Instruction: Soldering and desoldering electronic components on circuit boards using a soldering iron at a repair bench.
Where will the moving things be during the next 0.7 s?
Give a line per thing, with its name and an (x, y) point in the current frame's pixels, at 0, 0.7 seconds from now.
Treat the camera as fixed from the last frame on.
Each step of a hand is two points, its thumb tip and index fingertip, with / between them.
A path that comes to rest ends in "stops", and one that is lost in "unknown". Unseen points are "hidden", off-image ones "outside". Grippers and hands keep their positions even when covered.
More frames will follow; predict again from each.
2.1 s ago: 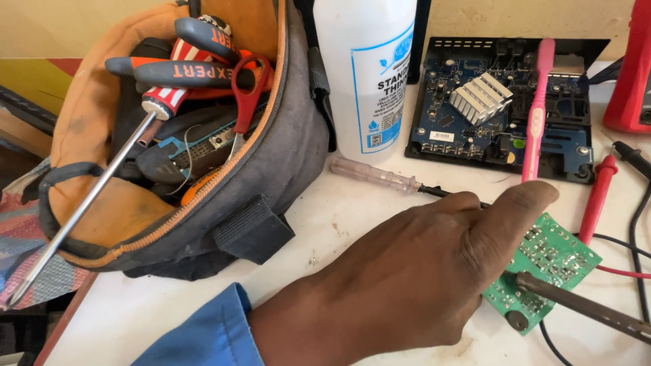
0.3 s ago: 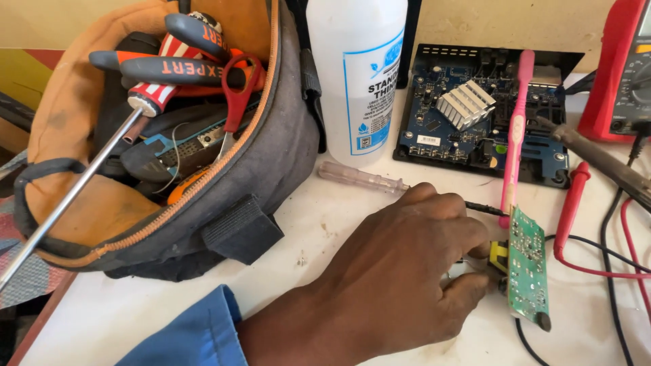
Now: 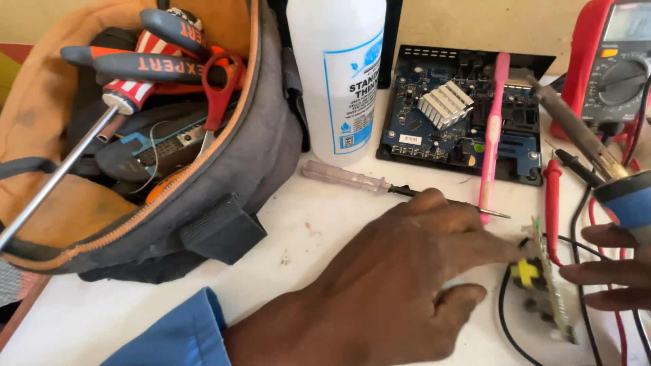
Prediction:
small green and tan circuit board: (547, 282) (539, 270)
left hand: (477, 298)/(523, 252) (533, 306)/(522, 329)
right hand: (640, 245)/(588, 230) (622, 228)/(583, 235)

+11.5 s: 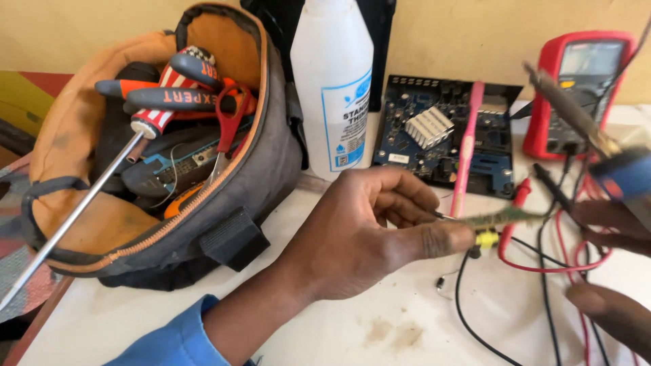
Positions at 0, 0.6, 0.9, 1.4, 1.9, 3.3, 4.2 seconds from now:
small green and tan circuit board: (495, 221) (510, 241) (514, 241) (540, 213) (511, 239) (470, 227) (512, 242)
blue and grey soldering iron: (631, 181) (602, 172) (603, 177) (650, 151) (604, 181) (554, 191) outside
small black capacitor with wire leads: (440, 284) (440, 284) (440, 284) (440, 284) hidden (389, 196) (519, 204)
left hand: (464, 238)/(440, 221) (464, 226)/(460, 233) (455, 226)/(460, 226) (437, 272)/(433, 254) (425, 281)/(420, 286) (391, 201)/(391, 195) (511, 218)/(512, 214)
right hand: (567, 290)/(588, 209) (566, 225)/(605, 168) (569, 229)/(607, 172) (622, 205)/outside (586, 227)/(609, 181) (524, 217)/(535, 191) (593, 205)/(648, 156)

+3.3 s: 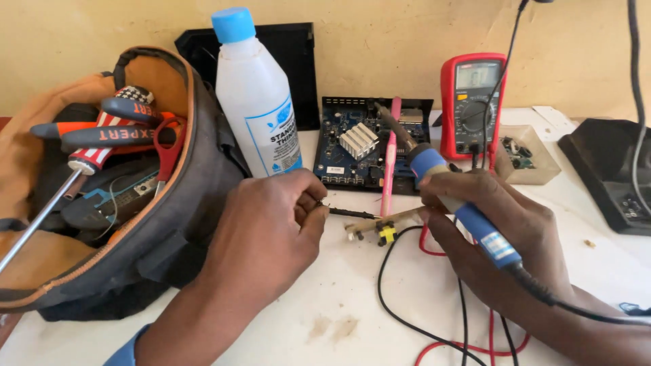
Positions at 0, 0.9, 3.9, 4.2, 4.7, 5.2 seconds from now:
small green and tan circuit board: (387, 224) (411, 232) (411, 232) (400, 238) (385, 221) (381, 210)
blue and grey soldering iron: (446, 186) (510, 164) (635, 60) (521, 154) (439, 172) (439, 169)
small black capacitor with wire leads: (319, 204) (411, 200) hidden hidden hidden hidden
left hand: (321, 208)/(323, 203) (408, 211)/(409, 209) (437, 136)/(433, 153) (387, 248)/(371, 220) (351, 203)/(355, 208) (340, 203)/(355, 186)
right hand: (429, 210)/(430, 187) (469, 194)/(496, 152) (613, 113)/(617, 69) (485, 185)/(477, 171) (405, 264)/(421, 197) (396, 245)/(415, 186)

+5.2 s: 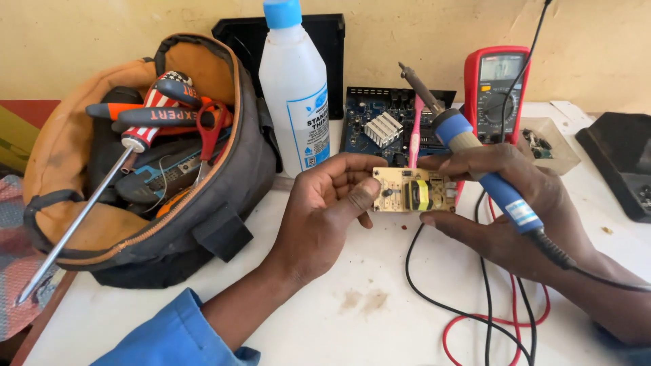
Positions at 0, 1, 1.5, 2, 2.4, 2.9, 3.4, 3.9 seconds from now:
small green and tan circuit board: (413, 190) (410, 201) (432, 212) (439, 219) (451, 219) (437, 218) (410, 217) (397, 215)
blue and grey soldering iron: (470, 153) (459, 161) (479, 165) (481, 163) (472, 154) (480, 149) (483, 149) (541, 173)
left hand: (377, 182)/(388, 168) (385, 205)/(385, 181) (395, 215)/(394, 260) (394, 220)/(414, 216) (422, 250)/(436, 244) (411, 231)/(424, 230) (373, 208)/(392, 213) (377, 217)/(383, 205)
right hand: (425, 224)/(448, 167) (424, 233)/(443, 178) (451, 217)/(464, 187) (464, 199)/(472, 181) (471, 204)/(477, 187) (444, 214)/(479, 176) (468, 160)/(464, 173) (573, 167)/(523, 145)

